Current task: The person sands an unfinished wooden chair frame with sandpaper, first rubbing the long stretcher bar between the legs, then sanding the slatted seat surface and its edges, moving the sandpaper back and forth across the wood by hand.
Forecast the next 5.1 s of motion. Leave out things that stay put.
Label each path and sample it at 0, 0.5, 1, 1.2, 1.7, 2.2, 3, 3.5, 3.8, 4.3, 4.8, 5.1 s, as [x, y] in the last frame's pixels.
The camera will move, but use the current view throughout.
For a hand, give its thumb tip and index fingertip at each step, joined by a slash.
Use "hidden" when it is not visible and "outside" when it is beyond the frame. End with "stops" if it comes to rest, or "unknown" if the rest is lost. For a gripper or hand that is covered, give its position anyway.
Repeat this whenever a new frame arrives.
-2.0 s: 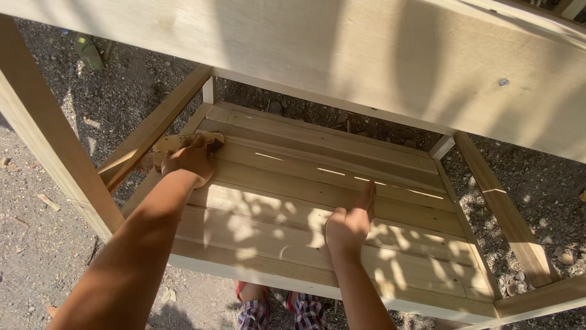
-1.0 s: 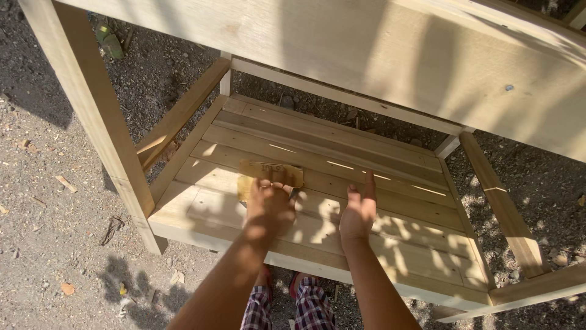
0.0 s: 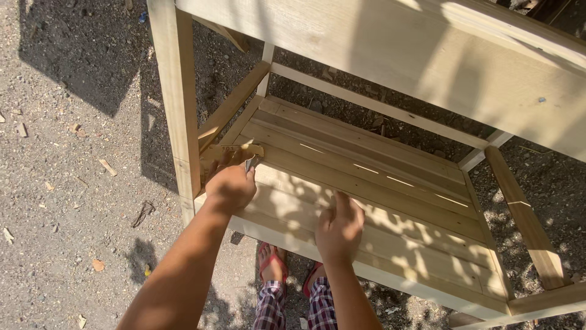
folded yellow sandpaper: [233, 158] [231, 151] [232, 158] [235, 165] [289, 204] [363, 202] [317, 205] [451, 255] [294, 180] [381, 203] [442, 265] [363, 198]
left hand: [256, 169]/[249, 168] [249, 161]/[243, 158] [250, 170]/[251, 169] [253, 174]/[254, 160] [309, 222]/[313, 210] [233, 187]/[223, 185] [213, 160]/[229, 156] [306, 217]/[304, 202] [296, 207]/[283, 183] [297, 216]/[295, 197] [346, 231]/[339, 203] [338, 238]/[336, 206]
right hand: [336, 209]/[337, 193] [326, 212]/[335, 197] [326, 213]/[333, 198] [326, 212]/[332, 196] [334, 218]/[344, 183] [359, 216]/[365, 195] [288, 203]/[304, 178] [422, 237]/[424, 230] [288, 190]/[287, 176] [350, 184]/[363, 170] [419, 269]/[421, 243] [339, 196]/[352, 178]

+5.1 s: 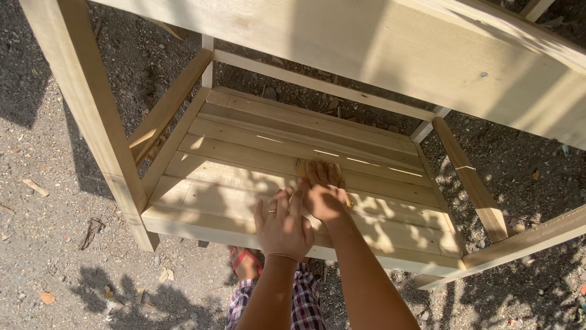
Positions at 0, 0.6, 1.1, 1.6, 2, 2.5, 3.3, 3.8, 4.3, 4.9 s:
folded yellow sandpaper: [323, 179] [318, 184] [324, 181] [341, 200] [372, 236] [304, 184] [414, 196] [361, 163] [344, 163] [360, 204]
left hand: [303, 221]/[298, 191] [299, 224]/[291, 194] [295, 223]/[292, 203] [298, 219]/[295, 201] [298, 218]/[294, 199] [297, 216]/[291, 189] [292, 221]/[288, 184] [293, 226]/[283, 186] [289, 226]/[281, 185] [286, 222]/[278, 180]
right hand: [300, 181]/[311, 161] [298, 202]/[307, 189] [300, 182]/[309, 161] [310, 198]/[320, 186] [383, 262]/[377, 243] [309, 209]/[309, 187] [397, 197]/[402, 182] [348, 175]/[350, 162] [321, 169]/[322, 156] [363, 220]/[363, 200]

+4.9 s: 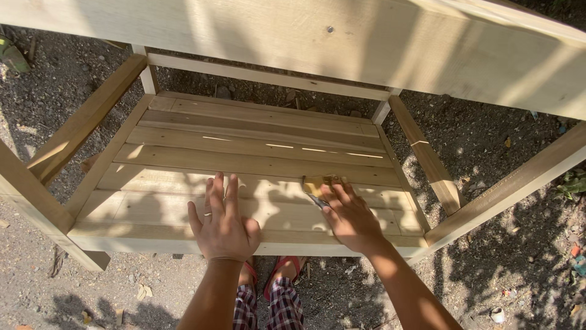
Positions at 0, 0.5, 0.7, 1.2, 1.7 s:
folded yellow sandpaper: [325, 192] [318, 222] [391, 203] [378, 203] [380, 229]
right hand: [329, 207]/[329, 188] [305, 241]/[299, 212] [355, 191]/[363, 170] [337, 200]/[346, 186] [354, 217]/[366, 200]

